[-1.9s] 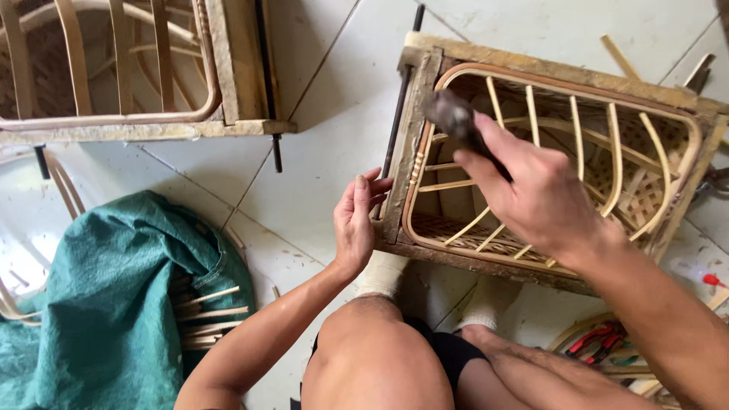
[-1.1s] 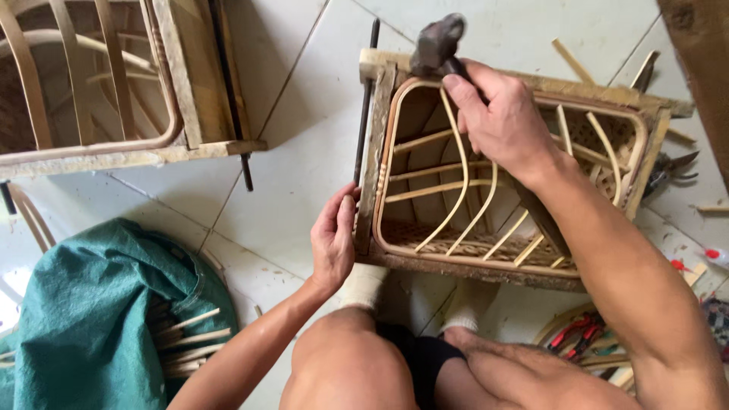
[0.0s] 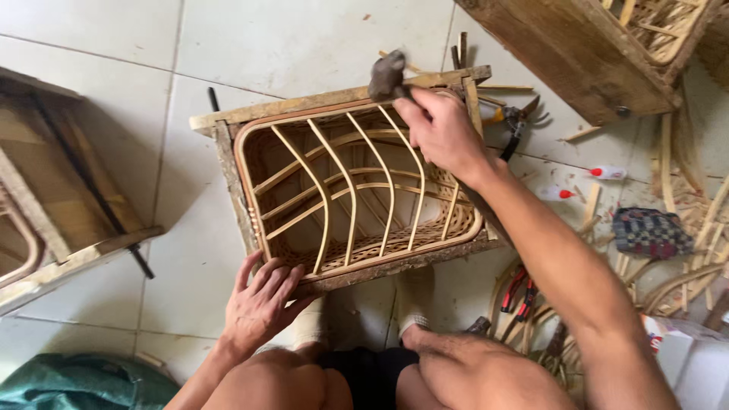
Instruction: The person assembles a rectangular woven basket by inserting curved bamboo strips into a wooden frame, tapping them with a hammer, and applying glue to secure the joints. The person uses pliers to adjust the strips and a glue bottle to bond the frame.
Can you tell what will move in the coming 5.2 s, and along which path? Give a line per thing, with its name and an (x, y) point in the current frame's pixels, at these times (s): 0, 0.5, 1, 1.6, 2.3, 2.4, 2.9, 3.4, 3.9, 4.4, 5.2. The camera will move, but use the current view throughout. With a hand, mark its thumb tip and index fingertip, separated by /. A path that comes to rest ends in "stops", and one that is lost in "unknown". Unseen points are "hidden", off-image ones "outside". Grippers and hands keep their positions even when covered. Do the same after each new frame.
woven basket in wooden frame: (359, 188) (358, 186) (310, 138) (333, 131) (362, 153) (356, 155) (365, 145) (341, 144) (360, 144) (354, 144) (359, 134)
hammer with wooden handle: (439, 142) (481, 136) (520, 145) (494, 235) (464, 294) (449, 295) (370, 305) (366, 258) (484, 291) (500, 280) (479, 308)
left hand: (311, 294)/(301, 265) (309, 294)/(299, 266) (150, 197)/(124, 179) (266, 162)/(229, 117) (314, 255)/(282, 209) (312, 254)/(278, 210) (261, 235)/(285, 215) (301, 264)/(286, 243) (330, 282)/(356, 254) (330, 280)/(359, 253) (340, 287)/(321, 259)
right hand: (407, 99)/(401, 101) (461, 104)/(454, 111) (499, 117)/(503, 114) (478, 196)/(484, 196) (445, 276)/(455, 272) (437, 279)/(444, 268) (366, 297)/(356, 266) (364, 244)/(362, 232) (467, 279)/(464, 280) (473, 255)/(471, 246) (461, 296)/(471, 286)

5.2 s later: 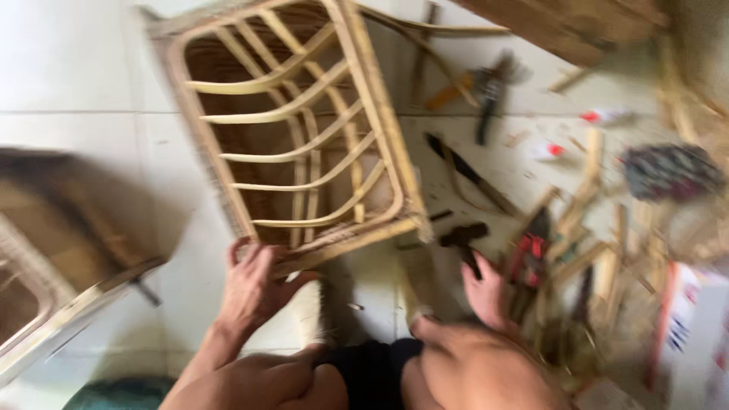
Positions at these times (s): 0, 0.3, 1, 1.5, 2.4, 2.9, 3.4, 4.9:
woven basket in wooden frame: (290, 125) (285, 147) (271, 137) (285, 144) (281, 147) (280, 140) (278, 137) (282, 141)
hammer with wooden handle: (478, 271) (458, 255) stops
small glue bottle with red cap: (544, 150) (544, 150) (492, 103) (517, 108) (273, 34) (235, 32) (218, 32) (267, 8)
left hand: (310, 276)/(285, 253) (296, 273)/(278, 269) (253, 261)/(248, 250) (249, 247)/(249, 241) (166, 101)/(158, 96) (201, 121)/(142, 93) stops
right hand: (467, 263)/(476, 251) (537, 186)/(571, 172) (504, 108)/(527, 106) (516, 107)/(513, 107) (295, 63)/(292, 23) (261, 56)/(252, 23) (248, 53)/(234, 22) (291, 25)/outside

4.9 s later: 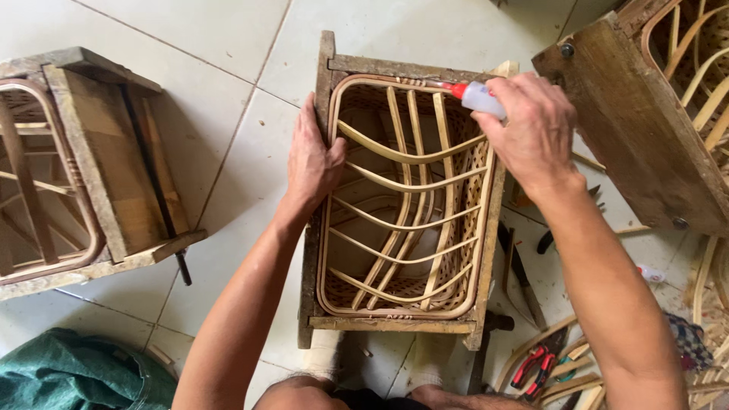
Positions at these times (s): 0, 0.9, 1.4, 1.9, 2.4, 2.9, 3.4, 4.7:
woven basket in wooden frame: (404, 196) (399, 201) (396, 195) (394, 191) (398, 192) (398, 190) (397, 193) (404, 212)
small glue bottle with red cap: (480, 98) (513, 115) (509, 189) (504, 202) (496, 241) (489, 280) (483, 324) (495, 342)
left hand: (335, 142)/(307, 93) (333, 141)/(313, 91) (340, 136)/(327, 107) (335, 136)/(323, 110) (336, 135)/(327, 107) (332, 136)/(323, 103) (333, 136)/(323, 101) (336, 312)/(309, 264)
right hand: (476, 112)/(490, 95) (510, 123)/(526, 106) (517, 192)/(499, 198) (510, 204)/(494, 207) (504, 242)/(487, 247) (495, 282)/(483, 285) (487, 327)/(476, 332) (495, 354)/(505, 332)

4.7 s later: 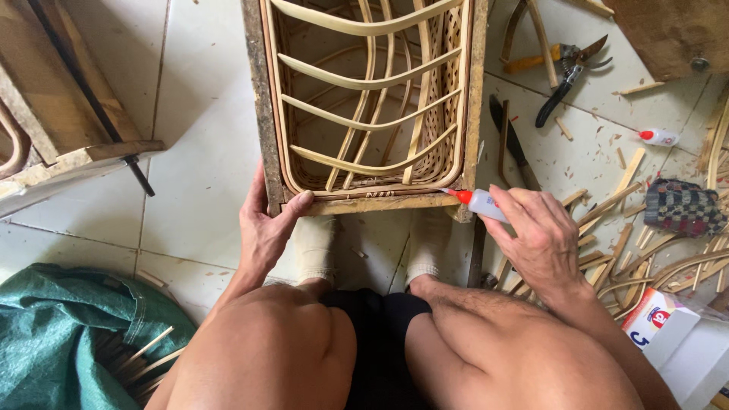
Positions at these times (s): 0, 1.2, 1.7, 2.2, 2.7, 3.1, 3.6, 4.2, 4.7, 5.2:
woven basket in wooden frame: (370, 71) (379, 73) (373, 69) (371, 62) (373, 53) (373, 42) (363, 40) (358, 28) stops
small glue bottle with red cap: (485, 204) (421, 205) (395, 207) (371, 203) (355, 148) (290, 115) (273, 110) (272, 44) outside outside
left hand: (309, 195)/(273, 150) (302, 196)/(267, 146) (299, 200)/(263, 146) (296, 200)/(262, 148) (286, 194)/(266, 151) (282, 187)/(269, 152) (283, 185)/(270, 150) (287, 184)/(275, 150) stops
right hand: (487, 218)/(495, 189) (425, 217)/(425, 189) (400, 218)/(401, 192) (374, 217)/(374, 190) (370, 162)/(357, 129) (305, 101)/(280, 90) (285, 98)/(263, 82) (281, 25)/(262, 20) outside outside

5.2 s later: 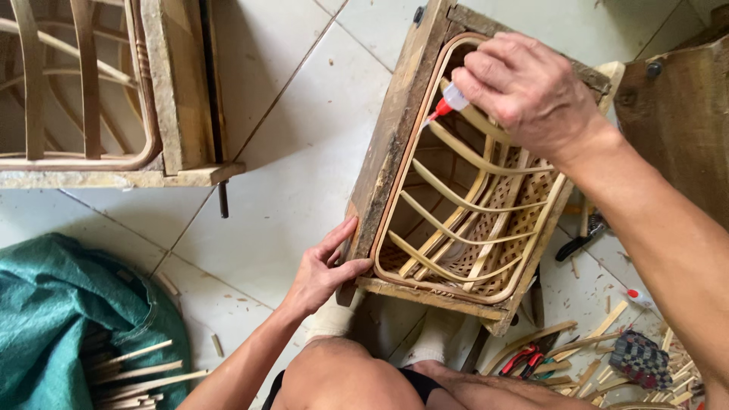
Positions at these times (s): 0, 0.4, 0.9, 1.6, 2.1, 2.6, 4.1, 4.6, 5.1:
woven basket in wooden frame: (478, 169) (467, 167) (471, 166) (463, 172) (460, 173) (463, 175) (459, 177) (439, 170) (443, 168)
small glue bottle with red cap: (458, 96) (484, 29) (482, 17) (527, 56) (538, 63) (548, 75) (629, 123) (564, 190) (555, 227)
left hand: (364, 265)/(356, 219) (361, 260)/(352, 214) (361, 262)/(352, 214) (356, 262)/(348, 212) (354, 261)/(346, 212) (352, 261)/(345, 213) (348, 253)/(341, 207) (336, 250)/(330, 212) (337, 247)/(333, 210)
right hand: (464, 79)/(458, 70) (497, 15)/(492, 11) outside (524, 76)/(540, 50) (535, 75)/(549, 58) (547, 86)/(563, 69) (616, 133)/(635, 119) (577, 194)/(553, 196) (567, 228)/(544, 224)

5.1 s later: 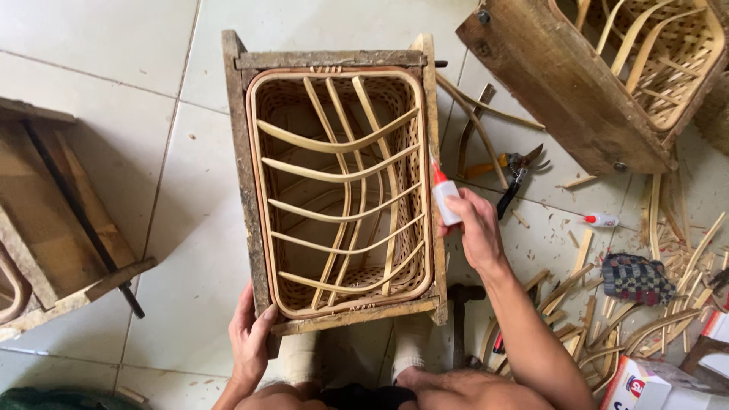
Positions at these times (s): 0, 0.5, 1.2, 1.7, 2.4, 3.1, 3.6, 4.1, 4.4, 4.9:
small glue bottle with red cap: (447, 198) (440, 201) (449, 211) (442, 242) (448, 286) (468, 307) (454, 303) (415, 313) (411, 316) (394, 322)
left hand: (270, 308)/(259, 275) (268, 303)/(259, 272) (269, 300)/(259, 270) (270, 301)/(261, 273) (271, 303)/(261, 275) (299, 320)/(263, 278) stops
right hand: (451, 195)/(440, 199) (446, 198)/(436, 207) (453, 211)/(440, 213) (449, 241)/(439, 245) (452, 287)/(443, 289) (468, 321)/(473, 292) (464, 317)/(460, 293) (421, 321)/(417, 300) (413, 323)/(410, 301) (396, 331)/(393, 309)

